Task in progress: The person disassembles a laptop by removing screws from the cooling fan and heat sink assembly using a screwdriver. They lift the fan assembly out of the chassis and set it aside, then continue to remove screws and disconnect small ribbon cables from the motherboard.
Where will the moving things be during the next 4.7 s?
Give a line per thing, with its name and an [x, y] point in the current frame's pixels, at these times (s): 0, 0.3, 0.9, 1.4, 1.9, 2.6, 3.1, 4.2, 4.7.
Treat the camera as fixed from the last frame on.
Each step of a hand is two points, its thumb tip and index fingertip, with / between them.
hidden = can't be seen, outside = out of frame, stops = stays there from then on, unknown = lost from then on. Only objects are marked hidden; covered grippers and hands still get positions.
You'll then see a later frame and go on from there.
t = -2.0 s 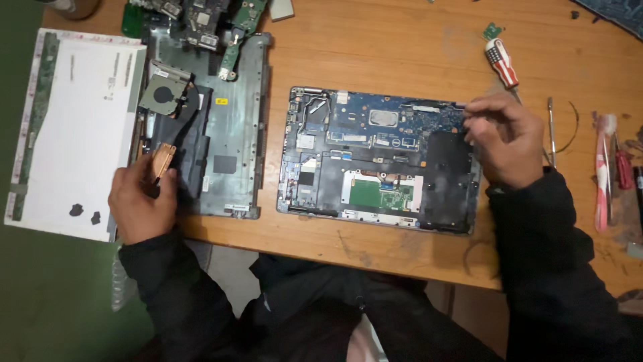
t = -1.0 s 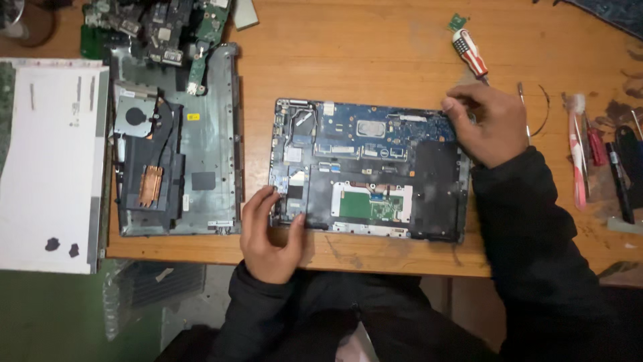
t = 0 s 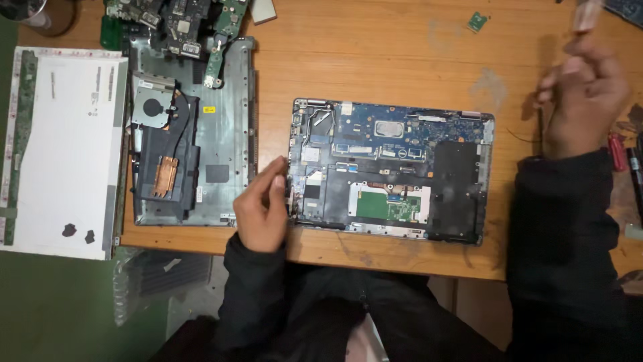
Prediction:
open laptop chassis with blue motherboard: [389, 171] [395, 169] [408, 169] stops
screwdriver with stars-and-stripes handle: [581, 35] [585, 52] [344, 98] [336, 97] [334, 98] [309, 137] [294, 144] [309, 109] [330, 87]
left hand: [278, 178]/[278, 160] [281, 191]/[284, 167] [317, 141]/[320, 129] [321, 146]/[323, 136] [319, 146]/[322, 137] [315, 149]/[322, 143] [315, 140]/[325, 132] [317, 144]/[305, 140] [313, 146]/[315, 123]
right hand: [570, 60]/[567, 57] [554, 70]/[545, 75] [327, 125]/[330, 116] [322, 127]/[328, 118] [322, 136]/[324, 125] [307, 166]/[323, 125] [308, 148]/[294, 134] [317, 136]/[311, 125] [330, 115]/[312, 109]

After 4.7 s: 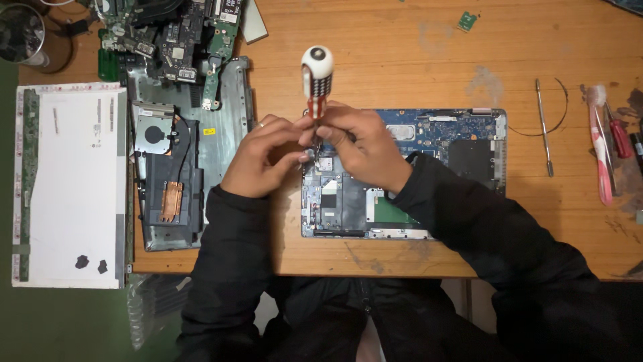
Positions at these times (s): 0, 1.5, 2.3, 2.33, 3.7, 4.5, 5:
screwdriver with stars-and-stripes handle: [316, 106] [338, 122] [502, 158] [523, 146] [576, 71] [584, 63] [586, 61]
left hand: [306, 160]/[307, 138] [306, 149]/[310, 136] [209, 173]/[211, 167] [207, 179]/[209, 173] [261, 150]/[263, 141] [320, 172]/[319, 158] [316, 174]/[315, 156]
right hand: [319, 130]/[301, 125] [330, 136]/[312, 135] [483, 156]/[447, 143] [487, 151]/[455, 138] [556, 77]/[553, 73] stops

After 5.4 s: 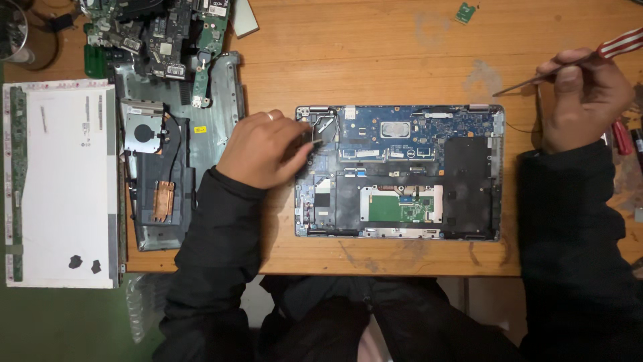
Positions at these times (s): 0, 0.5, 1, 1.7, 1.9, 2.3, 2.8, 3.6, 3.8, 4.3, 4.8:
small green wireless card with white label: [314, 142] [313, 154] [301, 134] [301, 135] [301, 124] [305, 136] [303, 122] [321, 75] [323, 97] [331, 98] [306, 114]
left hand: [309, 145]/[305, 130] [303, 162]/[306, 141] [302, 141]/[297, 133] [309, 143]/[301, 133] [306, 136]/[295, 131] [318, 142]/[303, 135] [308, 129]/[296, 130] [321, 100]/[310, 103] [323, 119]/[317, 110] [322, 113]/[317, 111] [320, 108]/[313, 106]

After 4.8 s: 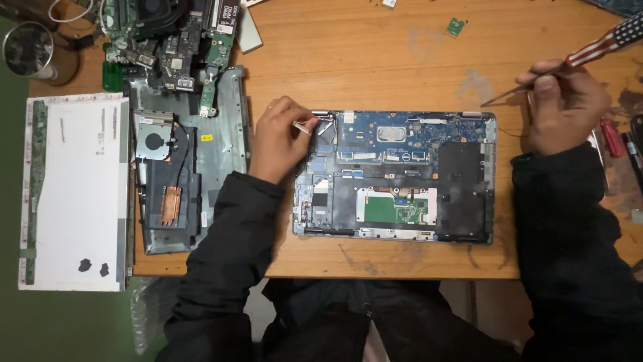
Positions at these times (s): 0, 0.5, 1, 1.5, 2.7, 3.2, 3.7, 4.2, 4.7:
small green wireless card with white label: [301, 127] [305, 136] [309, 146] [296, 132] [307, 154] [329, 145] [370, 109] [365, 133] [359, 120]
left hand: [314, 121]/[308, 119] [307, 131]/[316, 122] [311, 134]/[318, 126] [315, 115]/[316, 118] [330, 131]/[323, 128] [329, 124]/[327, 125] [333, 135]/[334, 125] [329, 124]/[329, 121] [324, 118]/[326, 117]
right hand: [541, 72]/[533, 74] [541, 73]/[535, 69] [534, 71]/[532, 72] [528, 71]/[528, 72] [524, 72]/[523, 70] [523, 72]/[520, 70] [525, 72]/[524, 70] stops

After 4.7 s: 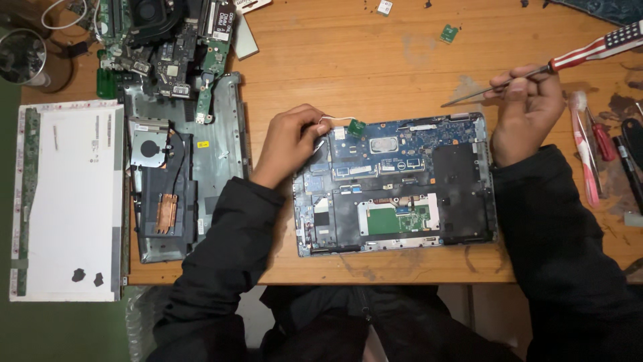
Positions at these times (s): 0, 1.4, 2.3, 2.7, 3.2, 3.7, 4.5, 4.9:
small green wireless card with white label: [356, 128] [362, 158] [362, 158] [362, 158] [359, 154] [364, 149] [343, 91] [350, 97]
left hand: [322, 126]/[323, 124] [330, 173]/[311, 150] [322, 157]/[319, 152] [325, 152]/[319, 150] [325, 136]/[319, 130] [330, 135]/[328, 132] [320, 118]/[317, 120] [323, 125]/[321, 123]

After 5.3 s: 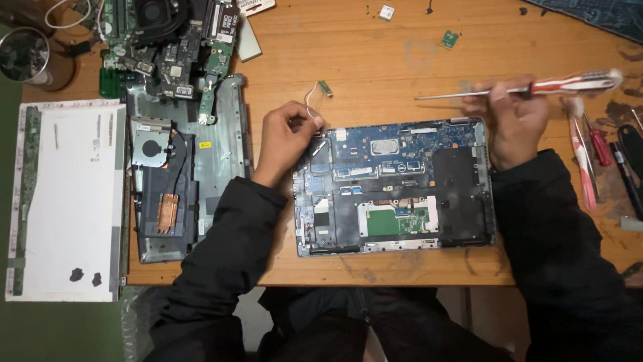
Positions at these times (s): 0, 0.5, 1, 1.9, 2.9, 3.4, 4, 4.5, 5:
open laptop chassis with blue motherboard: [394, 186] [391, 187] [380, 183] stops
screwdriver with stars-and-stripes handle: [528, 89] [504, 94] [516, 87] [517, 95] stops
small green wireless card with white label: [325, 88] [345, 97] stops
left hand: [318, 120]/[315, 123] [324, 120]/[309, 118] [274, 204]/[269, 196] [305, 253]/[286, 219] [309, 253]/[288, 219] [310, 246]/[288, 215] [310, 246]/[289, 214] [310, 244]/[289, 215] [294, 232]/[287, 216]
right hand: [498, 87]/[493, 92] [482, 97]/[484, 105] [501, 87]/[500, 94] [610, 97]/[617, 90] [630, 146]/[633, 141] [447, 144]/[450, 141] [321, 217]/[319, 207] [327, 211]/[322, 200] [325, 207]/[324, 200]

